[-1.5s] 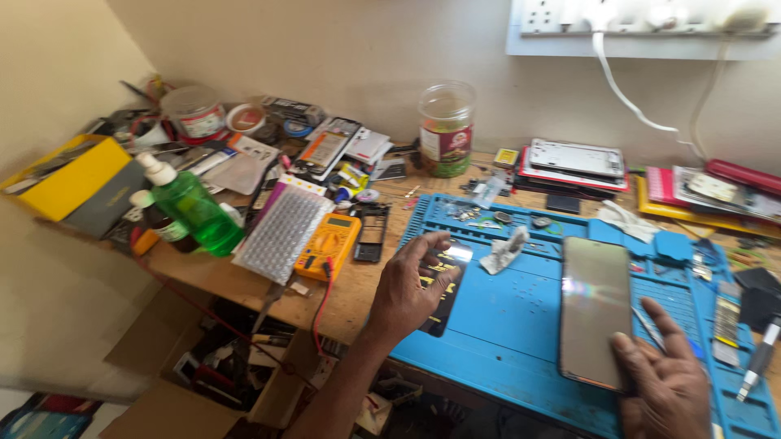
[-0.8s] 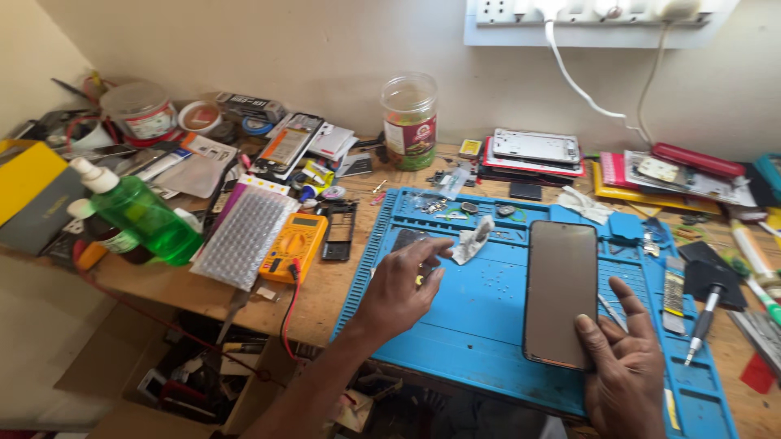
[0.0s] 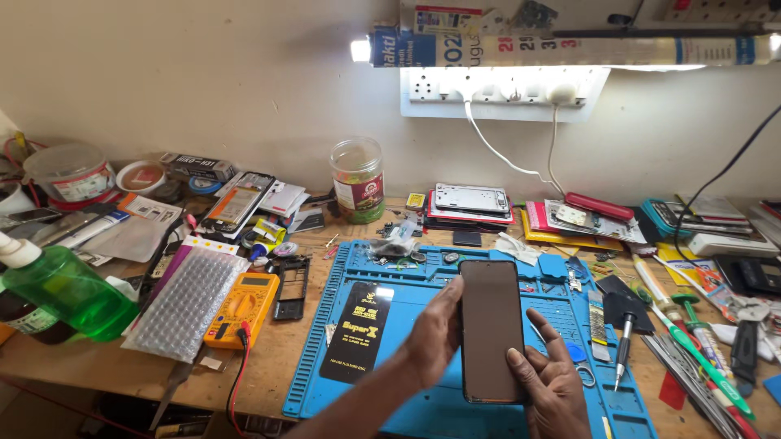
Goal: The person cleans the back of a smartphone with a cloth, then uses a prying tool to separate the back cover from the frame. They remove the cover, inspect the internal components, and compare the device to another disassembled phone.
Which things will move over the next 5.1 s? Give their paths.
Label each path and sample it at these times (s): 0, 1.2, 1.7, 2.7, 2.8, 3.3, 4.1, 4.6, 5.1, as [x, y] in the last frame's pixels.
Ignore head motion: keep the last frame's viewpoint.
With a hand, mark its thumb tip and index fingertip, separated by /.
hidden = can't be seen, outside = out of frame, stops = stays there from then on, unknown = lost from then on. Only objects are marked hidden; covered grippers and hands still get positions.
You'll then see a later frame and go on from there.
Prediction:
black smartphone: [492, 330] [456, 337] [463, 337] [463, 334] [463, 336] [463, 335] [448, 335] [449, 345] [457, 346]
left hand: [454, 277]/[489, 281] [419, 304]/[483, 312] [420, 299]/[487, 307] [457, 309]/[458, 297] [453, 311]/[456, 298] [461, 311]/[459, 295] [416, 301]/[473, 295] [437, 311]/[438, 295] [441, 313]/[440, 293]
right hand: [512, 354]/[530, 316] [503, 314]/[494, 278] [497, 342]/[490, 301] [488, 380]/[498, 334] [483, 371]/[502, 323] [489, 362]/[499, 322] [450, 402]/[450, 361] [547, 378]/[542, 349] [544, 352]/[545, 314]

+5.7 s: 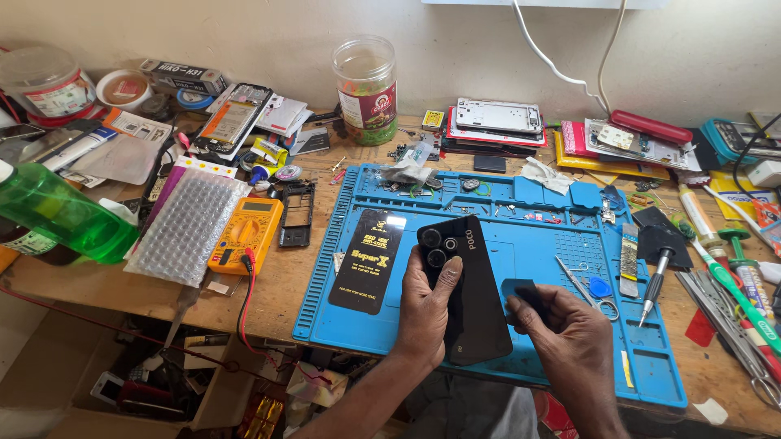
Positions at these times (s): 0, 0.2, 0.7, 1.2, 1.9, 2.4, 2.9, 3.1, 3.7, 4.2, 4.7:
black smartphone: [465, 290] [465, 289] [465, 290] [467, 289] [467, 293] [470, 293] [471, 294] [470, 297] [465, 294] [494, 271] [471, 286]
phone back cover: [465, 290] [465, 289] [465, 290] [467, 289] [467, 293] [470, 293] [471, 294] [470, 297] [465, 294] [494, 271] [471, 286]
thin metal prying card: [522, 299] [523, 299] [520, 296] [521, 298] [518, 290] [514, 294] [510, 266] [511, 256] [523, 229] [566, 261] [549, 249]
left hand: [457, 259]/[453, 244] [457, 259]/[453, 246] [459, 259]/[454, 246] [461, 260]/[455, 246] [465, 264]/[458, 248] [472, 264]/[461, 253] [472, 265]/[460, 251] [472, 267]/[460, 254] [454, 256]/[442, 235] [394, 241]/[438, 230] [483, 275]/[478, 247]
right hand: [514, 304]/[516, 289] [514, 303]/[517, 287] [513, 307]/[520, 286] [513, 305]/[519, 287] [504, 302]/[510, 278] [502, 298]/[506, 273] [497, 274]/[505, 244] [494, 261]/[502, 229] [512, 236]/[515, 216] [555, 272]/[550, 281] [537, 251]/[531, 257]

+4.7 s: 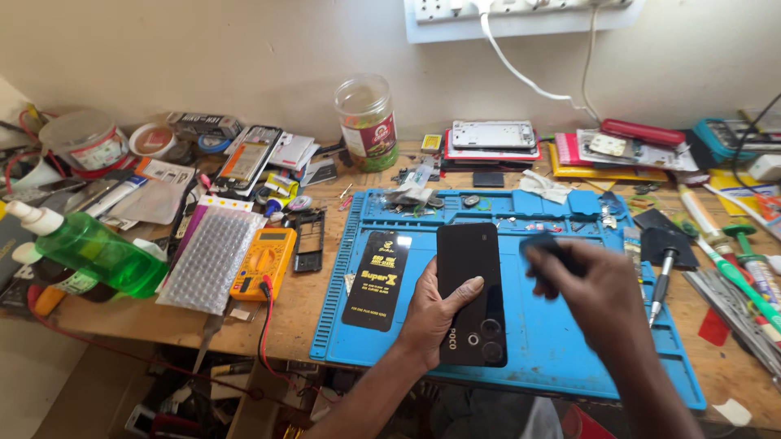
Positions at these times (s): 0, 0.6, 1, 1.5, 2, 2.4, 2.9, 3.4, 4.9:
black smartphone: [471, 294] [470, 294] [472, 291] [478, 302] [484, 306] [485, 310] [492, 317] [505, 321] [482, 311]
phone back cover: [471, 294] [470, 294] [472, 291] [478, 302] [484, 306] [485, 310] [492, 317] [505, 321] [482, 311]
thin metal prying card: [542, 254] [529, 307] [527, 301] [527, 275] [537, 250] [535, 243] [509, 236] [516, 242] [532, 288]
left hand: [481, 282]/[475, 257] [481, 282]/[465, 248] [481, 282]/[468, 252] [493, 292]/[479, 256] [496, 296]/[477, 259] [498, 300]/[489, 266] [507, 310]/[500, 277] [514, 321]/[509, 285] [472, 271]/[452, 241]
right hand: [531, 256]/[527, 263] [513, 309]/[512, 312] [509, 306]/[505, 309] [512, 276]/[509, 275] [529, 252]/[525, 253] [528, 246]/[526, 247] [507, 243]/[505, 249] [509, 247]/[508, 251] [517, 288]/[519, 291]

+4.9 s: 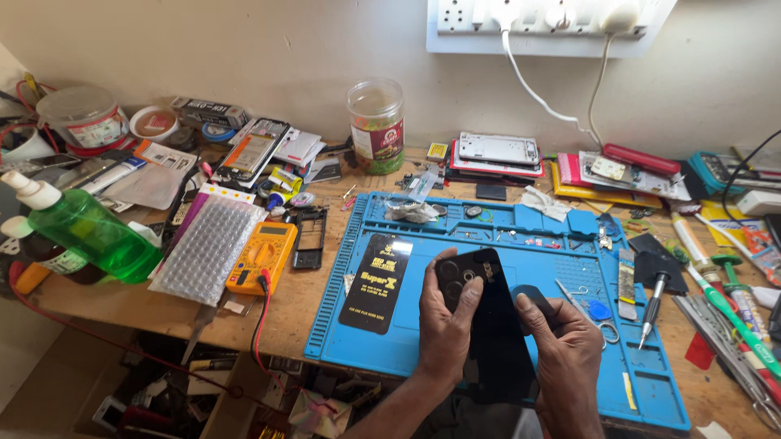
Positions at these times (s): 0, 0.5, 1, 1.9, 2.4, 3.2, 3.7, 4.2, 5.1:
black smartphone: [487, 324] [500, 347] [504, 352] [495, 338] [476, 302] [491, 301] [480, 297] [460, 273] [454, 294]
phone back cover: [487, 324] [500, 347] [503, 352] [495, 338] [476, 302] [495, 302] [506, 286] [592, 234] [577, 245]
thin metal prying card: [532, 305] [547, 284] [529, 273] [561, 291] stops
left hand: [480, 284]/[460, 252] [505, 303]/[489, 266] [516, 316]/[505, 273] [469, 272]/[482, 262] [430, 246]/[449, 221] [500, 236]/[494, 200] [491, 238]/[482, 200] [407, 216]/[453, 200] [381, 246]/[422, 215]
right hand: [520, 304]/[522, 307] [534, 284]/[536, 292] [525, 280]/[525, 285] [563, 281]/[586, 252] [485, 353]/[503, 311] [499, 323]/[499, 286] [524, 304]/[507, 284] [603, 237]/[612, 218] [471, 368]/[503, 301]

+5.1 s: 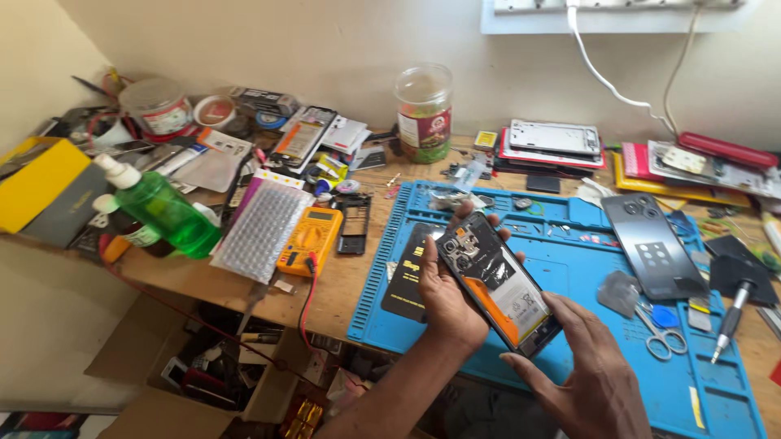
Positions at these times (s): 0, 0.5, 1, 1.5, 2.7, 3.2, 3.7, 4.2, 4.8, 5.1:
black smartphone: [498, 285] [496, 300] [499, 338] [527, 352] [523, 328] [514, 327] [512, 327] [507, 326] [551, 334] [543, 327]
SIM ejector pin: hidden hidden hidden hidden [522, 310] [513, 310] [508, 308] [560, 300] [613, 291] hidden
left hand: [424, 233]/[468, 203] [445, 293]/[443, 279] [450, 336]/[453, 325] [478, 350]/[488, 333] [510, 331]/[512, 317] [510, 331]/[511, 318] [509, 330]/[510, 320] [511, 330]/[511, 317] [510, 316]/[512, 309] [515, 304]/[516, 302]
right hand: [511, 361]/[550, 295] [571, 331]/[592, 273] [672, 322]/[668, 309] [647, 313]/[646, 303] [540, 319]/[532, 302] [522, 321]/[516, 298] [525, 319]/[517, 307] [518, 319]/[514, 311] [626, 304]/[621, 288] [531, 296]/[517, 280]

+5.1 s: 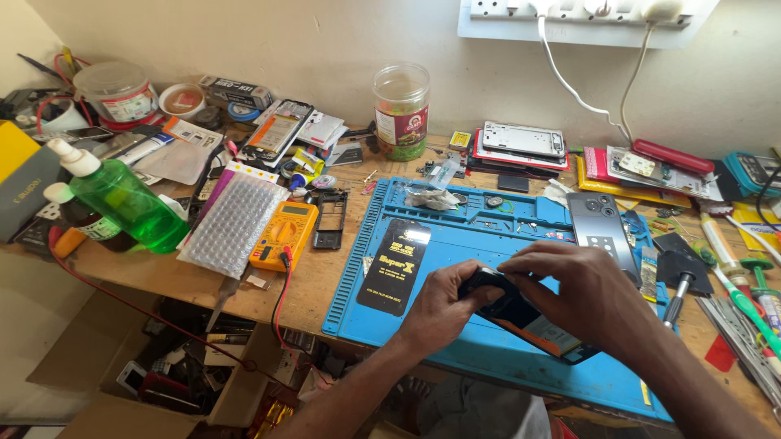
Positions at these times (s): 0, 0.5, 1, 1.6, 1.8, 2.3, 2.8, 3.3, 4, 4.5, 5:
black smartphone: [527, 315] [522, 322] [496, 336] [477, 332] [488, 311] [513, 284] [480, 271] [493, 273] stops
blue plastic pick: [625, 303] [625, 303] [625, 303] [625, 303] [625, 303] [625, 303] [625, 303] [633, 303] [562, 332] [563, 328] [560, 322]
SIM card tray: hidden hidden [501, 262] [533, 280] [540, 291] stops
left hand: [500, 293]/[501, 291] [495, 262]/[501, 262] [494, 268]/[498, 274] [478, 267]/[482, 271] [471, 245]/[473, 248] [438, 243]/[454, 262] [471, 266]/[496, 251] [494, 272]/[480, 252] [516, 283]/[468, 246] [525, 286]/[468, 244] [529, 286]/[470, 244]
right hand: [516, 284]/[502, 269] [510, 261]/[499, 250] [509, 273]/[501, 265] [537, 276]/[524, 274] [549, 282]/[538, 272] [572, 268]/[561, 250] [639, 245]/[641, 229] [624, 313]/[638, 300] [560, 343]/[569, 326] [558, 336]/[569, 325] [552, 327]/[565, 318]

